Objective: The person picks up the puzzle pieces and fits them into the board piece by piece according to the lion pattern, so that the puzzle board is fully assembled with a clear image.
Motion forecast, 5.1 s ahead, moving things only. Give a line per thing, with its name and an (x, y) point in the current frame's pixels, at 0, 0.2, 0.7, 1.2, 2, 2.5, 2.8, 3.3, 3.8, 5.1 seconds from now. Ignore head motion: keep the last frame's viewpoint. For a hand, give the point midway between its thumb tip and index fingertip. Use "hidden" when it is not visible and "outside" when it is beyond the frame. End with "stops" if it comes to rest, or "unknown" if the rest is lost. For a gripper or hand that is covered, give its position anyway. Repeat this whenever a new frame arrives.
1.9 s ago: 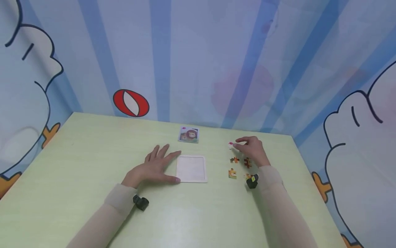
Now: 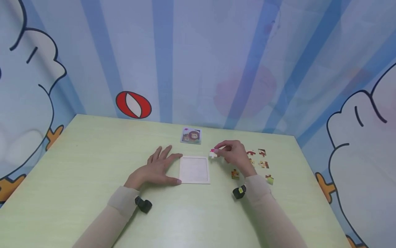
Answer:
white puzzle piece with pink mark: (213, 153) (206, 157) (193, 161) (188, 162) stops
white puzzle piece with red-brown arc: (251, 152) (251, 152) (251, 152) (251, 152) (251, 152) (251, 152) (251, 152) (250, 152) (250, 152) (229, 147)
right hand: (212, 148) (206, 150) (194, 155) (189, 156) (187, 155) (198, 151) (211, 149) (231, 147) (244, 148) (228, 145)

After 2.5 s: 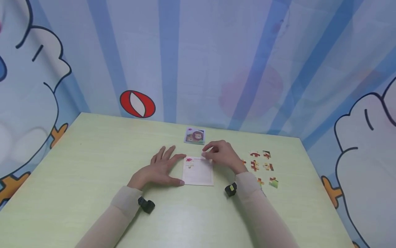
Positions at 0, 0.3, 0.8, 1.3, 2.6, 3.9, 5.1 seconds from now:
white puzzle piece with red-brown arc: (255, 154) (255, 154) (254, 154) (254, 154) (233, 148) (200, 161) (198, 163)
right hand: (202, 151) (214, 150) (235, 149) (248, 150) (232, 146) (202, 155) (200, 157)

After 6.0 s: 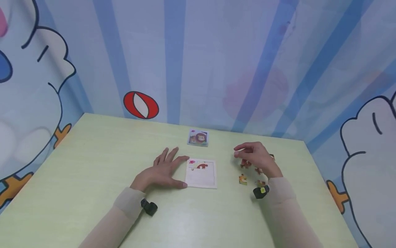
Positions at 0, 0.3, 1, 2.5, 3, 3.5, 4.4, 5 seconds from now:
red and white puzzle piece with dark corner: (272, 156) (272, 156) (270, 157) (264, 151) (246, 152) (231, 152) (215, 162) (210, 166)
right hand: (231, 151) (243, 150) (264, 150) (259, 147) (242, 147) (228, 148) (214, 156) (210, 160)

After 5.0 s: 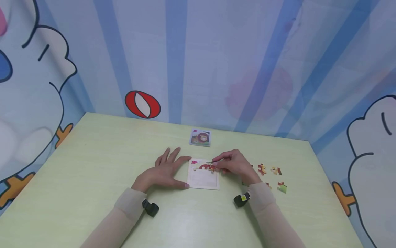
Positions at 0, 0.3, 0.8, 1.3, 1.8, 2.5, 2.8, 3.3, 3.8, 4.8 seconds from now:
dark green and orange puzzle piece: (248, 166) (248, 166) (248, 166) (248, 166) (248, 166) (248, 166) (248, 165) (248, 165) (245, 164) (226, 164)
right hand: (212, 160) (210, 161) (209, 160) (212, 158) (225, 156) (242, 158) (243, 161) (243, 161) (243, 160) (226, 159)

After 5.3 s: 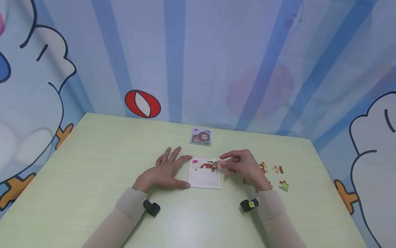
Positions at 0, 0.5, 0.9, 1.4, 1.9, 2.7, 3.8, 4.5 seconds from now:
dark green and orange puzzle piece: (217, 165) (209, 167) (202, 169) (198, 171) stops
right hand: (218, 158) (210, 160) (205, 163) (200, 165) (198, 166) (196, 165) (223, 152) (242, 153)

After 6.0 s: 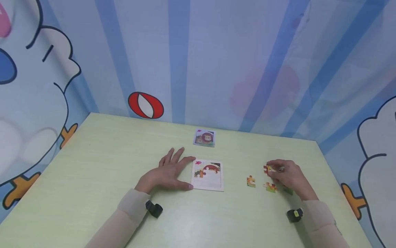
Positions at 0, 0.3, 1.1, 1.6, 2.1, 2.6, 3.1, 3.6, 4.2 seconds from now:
red and yellow lion face puzzle piece: (269, 170) (270, 169) (265, 163) (258, 164) (250, 165) (239, 166) (229, 170) (218, 172) (209, 173)
right hand: (261, 165) (263, 164) (260, 158) (254, 158) (246, 159) (236, 160) (226, 163) (215, 165) (207, 167)

